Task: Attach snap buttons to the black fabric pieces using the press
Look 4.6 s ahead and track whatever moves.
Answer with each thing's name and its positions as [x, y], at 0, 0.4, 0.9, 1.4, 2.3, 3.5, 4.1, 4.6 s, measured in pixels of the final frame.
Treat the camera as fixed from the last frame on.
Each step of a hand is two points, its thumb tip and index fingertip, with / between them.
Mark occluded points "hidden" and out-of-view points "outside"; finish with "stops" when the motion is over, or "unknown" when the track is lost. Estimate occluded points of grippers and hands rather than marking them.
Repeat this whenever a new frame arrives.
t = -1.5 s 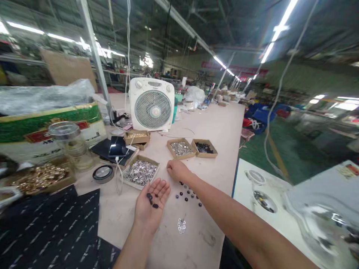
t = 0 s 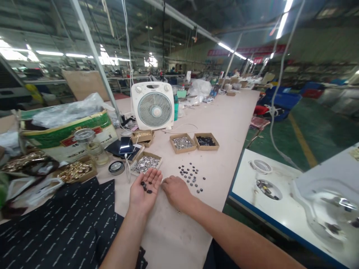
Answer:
handful of black snap buttons: [146, 187] [146, 187] [148, 180] [151, 175] [138, 202] [141, 198] stops
left hand: [144, 174]/[149, 169] [144, 174]/[150, 170] [144, 168]/[150, 163] [145, 159]/[153, 153] [136, 187]/[142, 181] [139, 184]/[145, 180] stops
right hand: [165, 189]/[163, 190] [171, 221]/[167, 206] unknown

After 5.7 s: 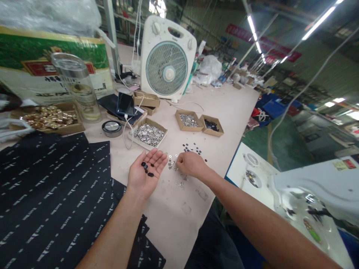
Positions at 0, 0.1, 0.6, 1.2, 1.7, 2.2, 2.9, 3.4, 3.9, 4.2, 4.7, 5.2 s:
right hand: [181, 163]/[181, 167] [180, 163]/[181, 166] [191, 189]/[186, 182] [197, 182]/[194, 179] [196, 174]/[194, 176] [192, 176]/[189, 174] [190, 181]/[186, 183] [186, 186]/[179, 184] [182, 168]/[180, 171] [185, 167]/[185, 172] [170, 171]/[168, 168] [172, 156]/[170, 157]

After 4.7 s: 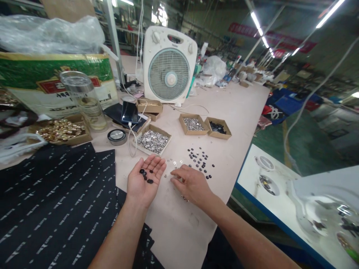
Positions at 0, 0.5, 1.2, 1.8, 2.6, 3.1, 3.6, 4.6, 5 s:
right hand: [174, 178]/[172, 176] [176, 163]/[174, 164] [180, 156]/[180, 159] [179, 155]/[180, 158] [181, 155]/[181, 158] [180, 154]/[179, 156] [179, 156]/[180, 158] [178, 167]/[175, 168] [177, 170]/[178, 171]

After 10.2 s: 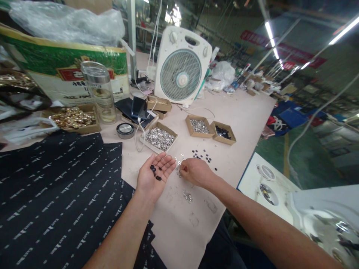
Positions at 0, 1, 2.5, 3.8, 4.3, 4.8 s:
left hand: [156, 156]/[164, 154] [156, 156]/[164, 154] [161, 160]/[170, 157] stops
right hand: [184, 170]/[185, 173] [185, 169]/[183, 170] [201, 171]/[198, 174] [189, 180]/[186, 182] [196, 174]/[195, 178] [195, 174]/[194, 175]

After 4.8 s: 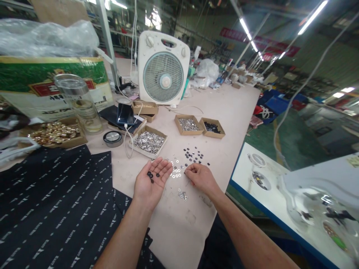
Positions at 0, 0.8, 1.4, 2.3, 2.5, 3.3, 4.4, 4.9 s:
left hand: [153, 162]/[160, 159] [151, 161]/[157, 158] [151, 161]/[158, 158] [150, 161]/[161, 157] [152, 161]/[162, 157] [148, 160]/[157, 157] stops
right hand: [188, 172]/[187, 173] [190, 175]/[187, 172] [183, 174]/[181, 176] [161, 176]/[156, 175] [160, 176]/[157, 177] [180, 173]/[181, 177] [169, 172]/[166, 171] [155, 175]/[150, 175]

